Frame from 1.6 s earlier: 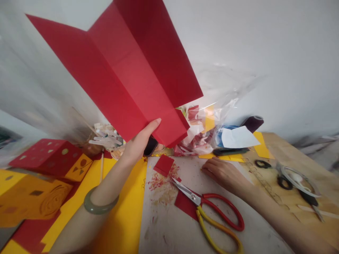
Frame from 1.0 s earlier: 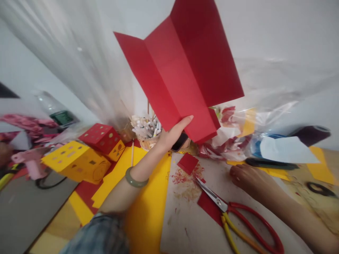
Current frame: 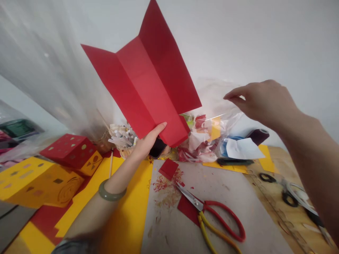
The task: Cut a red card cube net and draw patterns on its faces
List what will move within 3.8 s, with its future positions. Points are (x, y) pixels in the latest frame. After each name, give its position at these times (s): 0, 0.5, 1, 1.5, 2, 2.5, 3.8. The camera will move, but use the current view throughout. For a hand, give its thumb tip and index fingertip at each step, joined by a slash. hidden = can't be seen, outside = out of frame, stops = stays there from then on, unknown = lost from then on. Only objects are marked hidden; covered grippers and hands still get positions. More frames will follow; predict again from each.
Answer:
large folded red card: (146, 83) (151, 87) (153, 86) (152, 84) (150, 86) (154, 86) (161, 94)
left hand: (163, 124)/(155, 114) (165, 125)/(162, 118) (168, 126)/(164, 117) (168, 125)/(164, 117) (167, 125)/(162, 116) (169, 127)/(164, 120) (174, 128)/(171, 125)
right hand: (230, 93)/(227, 97) (196, 183)/(194, 186) (190, 183)/(190, 190) (191, 180)/(190, 185) (229, 96)/(221, 99) (211, 172)/(209, 175) (199, 176)/(195, 183)

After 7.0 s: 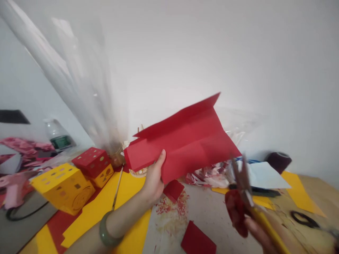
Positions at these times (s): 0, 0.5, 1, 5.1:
large folded red card: (183, 140) (177, 141) (180, 151) (203, 162)
left hand: (164, 149)/(167, 147) (167, 152)/(167, 150) (172, 158)/(173, 157) (184, 172)/(184, 169)

